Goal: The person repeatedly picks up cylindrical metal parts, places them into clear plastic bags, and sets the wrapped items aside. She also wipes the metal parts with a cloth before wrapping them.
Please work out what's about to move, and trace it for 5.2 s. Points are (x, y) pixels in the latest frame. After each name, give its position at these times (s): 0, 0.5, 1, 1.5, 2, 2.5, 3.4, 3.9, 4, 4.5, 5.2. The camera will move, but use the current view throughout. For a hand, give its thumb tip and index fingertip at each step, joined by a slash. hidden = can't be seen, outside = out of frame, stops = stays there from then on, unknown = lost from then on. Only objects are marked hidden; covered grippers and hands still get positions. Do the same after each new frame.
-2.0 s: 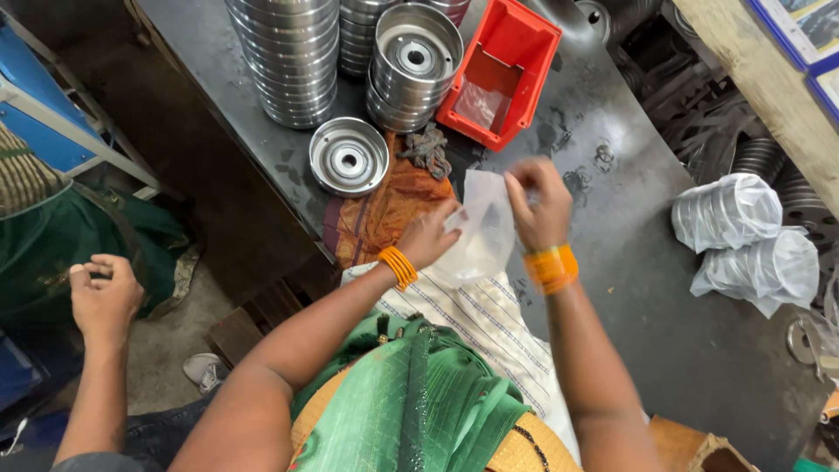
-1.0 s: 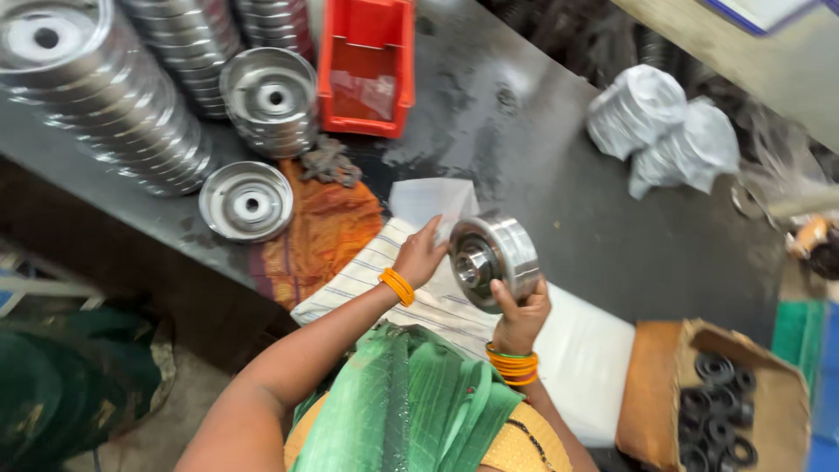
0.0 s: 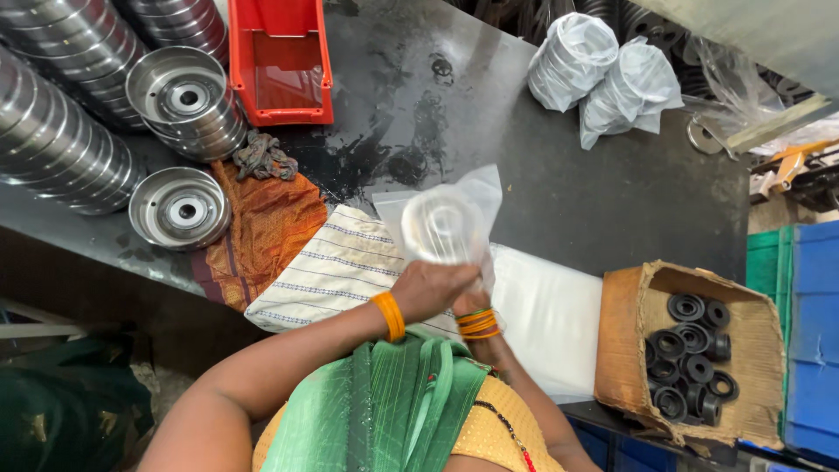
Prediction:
round steel pulley: (443, 228) (462, 249) (458, 250) (465, 234) (441, 251) (440, 247) (449, 256) (454, 261) (454, 270) (461, 283) (590, 70)
clear plastic bag: (443, 220) (459, 241) (457, 247) (475, 231) (445, 250) (452, 239) (457, 262) (454, 264) (454, 271) (461, 279) (590, 67)
black plastic cap: hidden hidden hidden (669, 340) (488, 248) (441, 244) (450, 255) (455, 261) (457, 269) (458, 304) hidden
left hand: (462, 270)/(464, 264) (426, 249)/(430, 254) (430, 287)/(455, 278) (451, 243)/(454, 240) (403, 236)/(408, 218) (440, 261)/(442, 229) (446, 265)/(420, 246) (461, 270)/(444, 216) (440, 308)/(421, 241) (424, 300)/(426, 253) (425, 287)/(423, 259)
right hand: (475, 261)/(458, 246) (487, 248)/(485, 246) (500, 280)/(501, 265) (655, 342)/(671, 334) (500, 260)/(499, 241) (444, 267)/(440, 239) (486, 269)/(431, 233) (452, 238)/(452, 230) (461, 243)/(465, 240) (466, 284)/(479, 265) (567, 94)/(595, 77)

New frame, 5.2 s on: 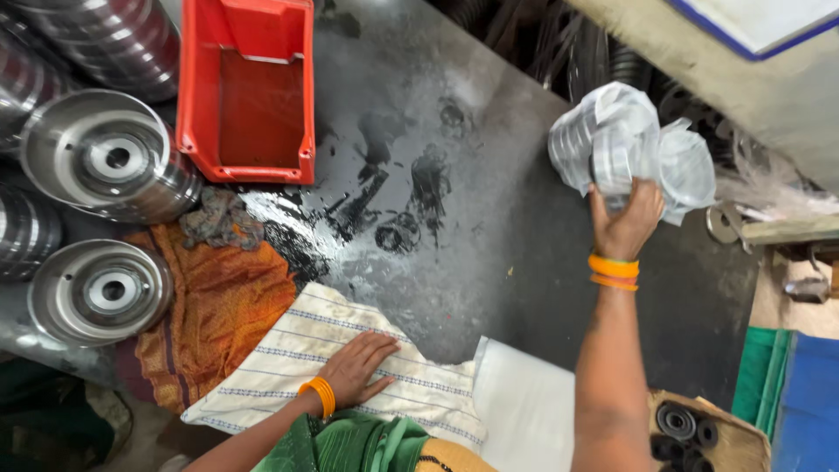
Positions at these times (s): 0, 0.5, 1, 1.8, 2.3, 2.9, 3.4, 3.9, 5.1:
round steel pulley: (623, 160) (587, 217) stops
round steel pulley: (102, 151) (102, 151) (102, 151) (102, 151) (102, 151) (102, 151) (102, 151) (80, 217) (368, 392)
clear plastic bag: (623, 155) (588, 213) (580, 228) stops
clear plastic bag: hidden hidden (530, 407) (543, 412) (392, 357) (334, 359) (263, 355) (191, 383) (321, 312)
left hand: (392, 377)/(395, 343) (391, 376)/(395, 349) (390, 362)/(394, 334) (423, 402)/(431, 377) (360, 351)/(375, 342) (317, 349)/(310, 335) (234, 362)/(229, 348) (172, 407)/(166, 384) (364, 343)/(374, 308)
right hand: (590, 185)/(628, 176) (556, 242)/(575, 229) (499, 400)/(519, 395) (538, 414)/(540, 413) (447, 382)/(439, 371) (373, 349)/(367, 346) (177, 243)/(161, 215) (134, 263)/(131, 216) (385, 396)/(402, 368)

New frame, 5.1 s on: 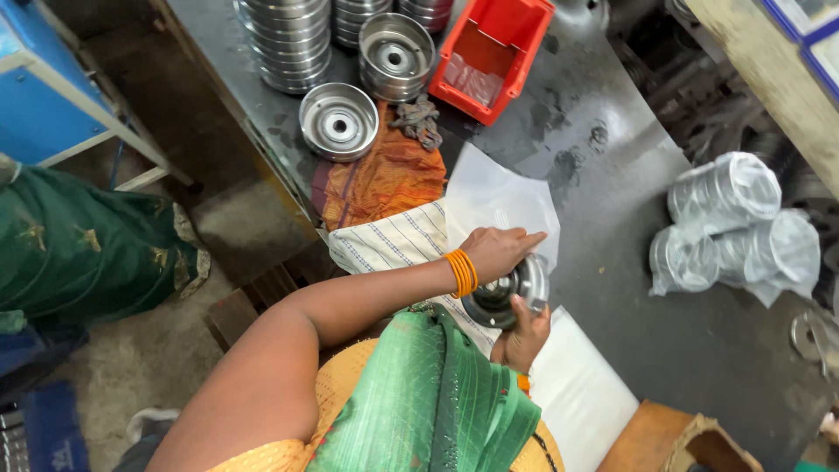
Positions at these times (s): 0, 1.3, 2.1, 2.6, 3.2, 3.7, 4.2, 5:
round steel pulley: (506, 288) (548, 275) (545, 282) (526, 277) (510, 291) (530, 294) (518, 296) (501, 299)
clear plastic bag: (501, 210) (547, 266) (557, 279) (537, 274) (530, 285) (560, 289) (577, 269) (501, 301)
black plastic cap: hidden hidden hidden outside (509, 293) hidden hidden (505, 304)
left hand: (519, 249)/(540, 225) (522, 265)/(516, 265) (492, 301)/(514, 302) (499, 246)/(506, 255) (495, 301)/(509, 273) (505, 285)/(511, 262) (550, 339)/(541, 316) (464, 326)/(481, 265)
right hand: (519, 297)/(535, 285) (575, 301)/(578, 295) (642, 389)/(674, 376) (693, 469)/outside (493, 307)/(519, 276) (495, 265)/(506, 240) (542, 322)/(527, 281) (517, 282)/(524, 275)

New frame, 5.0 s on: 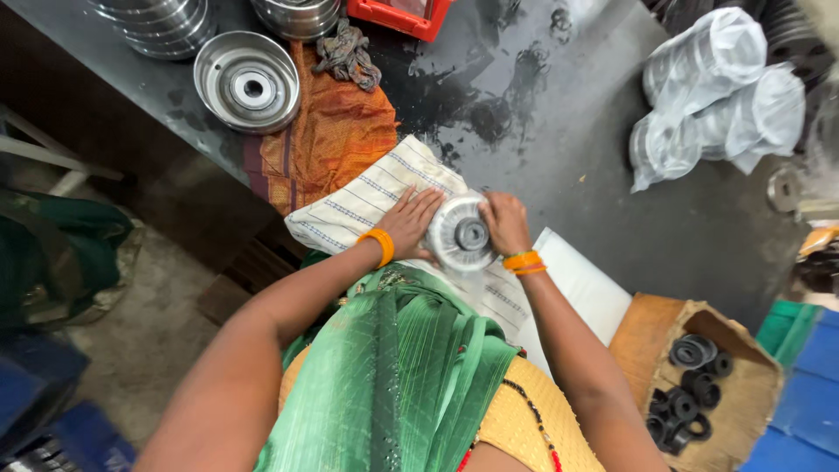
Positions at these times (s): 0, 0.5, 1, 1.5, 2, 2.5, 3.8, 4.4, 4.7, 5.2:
round steel pulley: (464, 233) (518, 234) (669, 138) stops
round steel pulley: (296, 7) (296, 7) (296, 7) (296, 7) (296, 7) (296, 7) (296, 7) (296, 7) (296, 7) outside
clear plastic bag: (464, 236) (518, 229) (670, 137) stops
clear plastic bag: hidden hidden hidden (565, 297) (565, 297) (584, 300) (395, 157) (442, 157) (366, 135) (346, 121)
black plastic cap: (471, 233) (502, 253) hidden hidden hidden hidden hidden hidden hidden hidden
left hand: (434, 266)/(438, 201) (430, 251)/(440, 204) (431, 248)/(436, 214) (431, 241)/(434, 211) (427, 232)/(432, 208) (472, 266)/(486, 264) (361, 132)/(385, 142) (424, 193)/(417, 178) (324, 136)/(319, 120) (316, 166)/(308, 138)
right hand: (478, 209)/(483, 198) (518, 248)/(535, 233) (633, 158)/(659, 150) (551, 276)/(570, 278) (529, 302)/(549, 300) (614, 309)/(612, 312) (465, 176)/(466, 162) (440, 171)/(436, 180) (445, 128)/(445, 140) (286, 33)/(278, 13)

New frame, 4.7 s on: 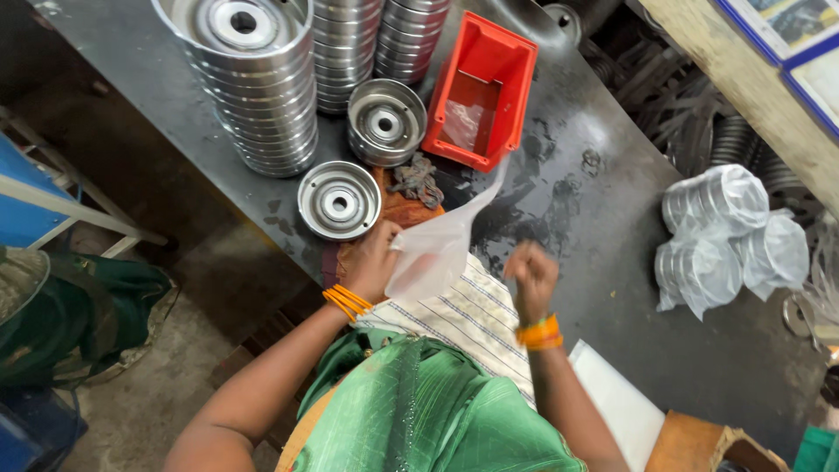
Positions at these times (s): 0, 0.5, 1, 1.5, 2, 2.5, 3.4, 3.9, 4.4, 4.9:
round steel pulley: (387, 119) (384, 131) (524, 216) (522, 340) (526, 362) (560, 357) (573, 315) (526, 311) (528, 322) (492, 306)
clear plastic bag: (437, 249) (419, 235) (467, 257) (521, 278) (592, 305) (597, 286) (582, 307) (529, 303) (529, 313) (500, 303)
left hand: (400, 247)/(399, 233) (387, 269)/(384, 245) (471, 274)/(474, 256) (514, 309)/(533, 287) (568, 330)/(589, 324) (598, 335)/(610, 327) (546, 280)/(542, 287) (497, 347)/(513, 337) (507, 352)/(514, 347) (462, 284)/(465, 282)
right hand: (516, 258)/(511, 265) (378, 160)/(375, 145) (553, 255)/(577, 211) (540, 360)/(549, 349) (552, 366)/(550, 348) (570, 369)/(576, 350) (611, 343)/(609, 339) (522, 332)/(524, 330) outside (721, 428)/(715, 427)

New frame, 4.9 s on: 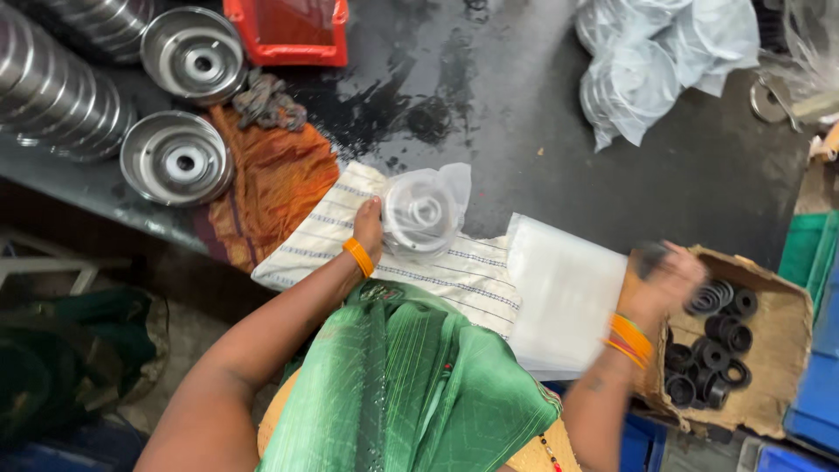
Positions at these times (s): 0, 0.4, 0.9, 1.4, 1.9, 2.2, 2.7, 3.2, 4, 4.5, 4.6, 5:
round steel pulley: (419, 212) (405, 222) (418, 220) (428, 212) (437, 205) (418, 217) (461, 215) (642, 56) (641, 82) stops
clear plastic bag: (426, 207) (410, 213) (443, 202) (441, 183) (455, 188) (419, 217) (459, 213) (643, 58) (640, 86) stops
clear plastic bag: hidden hidden hidden hidden hidden hidden hidden (570, 287) (570, 287) (562, 299) (564, 294) (624, 290)
black plastic cap: (650, 260) (419, 213) hidden hidden hidden (434, 219) (465, 247) hidden hidden hidden hidden hidden
left hand: (377, 202)/(383, 199) (394, 223)/(392, 191) (411, 233)/(400, 198) (464, 247)/(459, 219) (468, 205)/(459, 178) (412, 265)/(388, 200) (403, 255)/(396, 205) (412, 252)/(404, 212) (408, 245)/(401, 208) (388, 229)/(389, 203) (386, 230)/(388, 201) (383, 237)/(387, 205)
right hand: (659, 255)/(656, 255) (418, 199)/(419, 195) (398, 204)/(392, 184) (460, 272)/(445, 223) (411, 220)/(401, 200) (428, 185)/(437, 181) (476, 234)/(502, 223) (622, 104)/(659, 82) (541, 299)/(553, 301) (525, 300)/(542, 297) (533, 296)/(544, 298) (622, 298)/(618, 294)

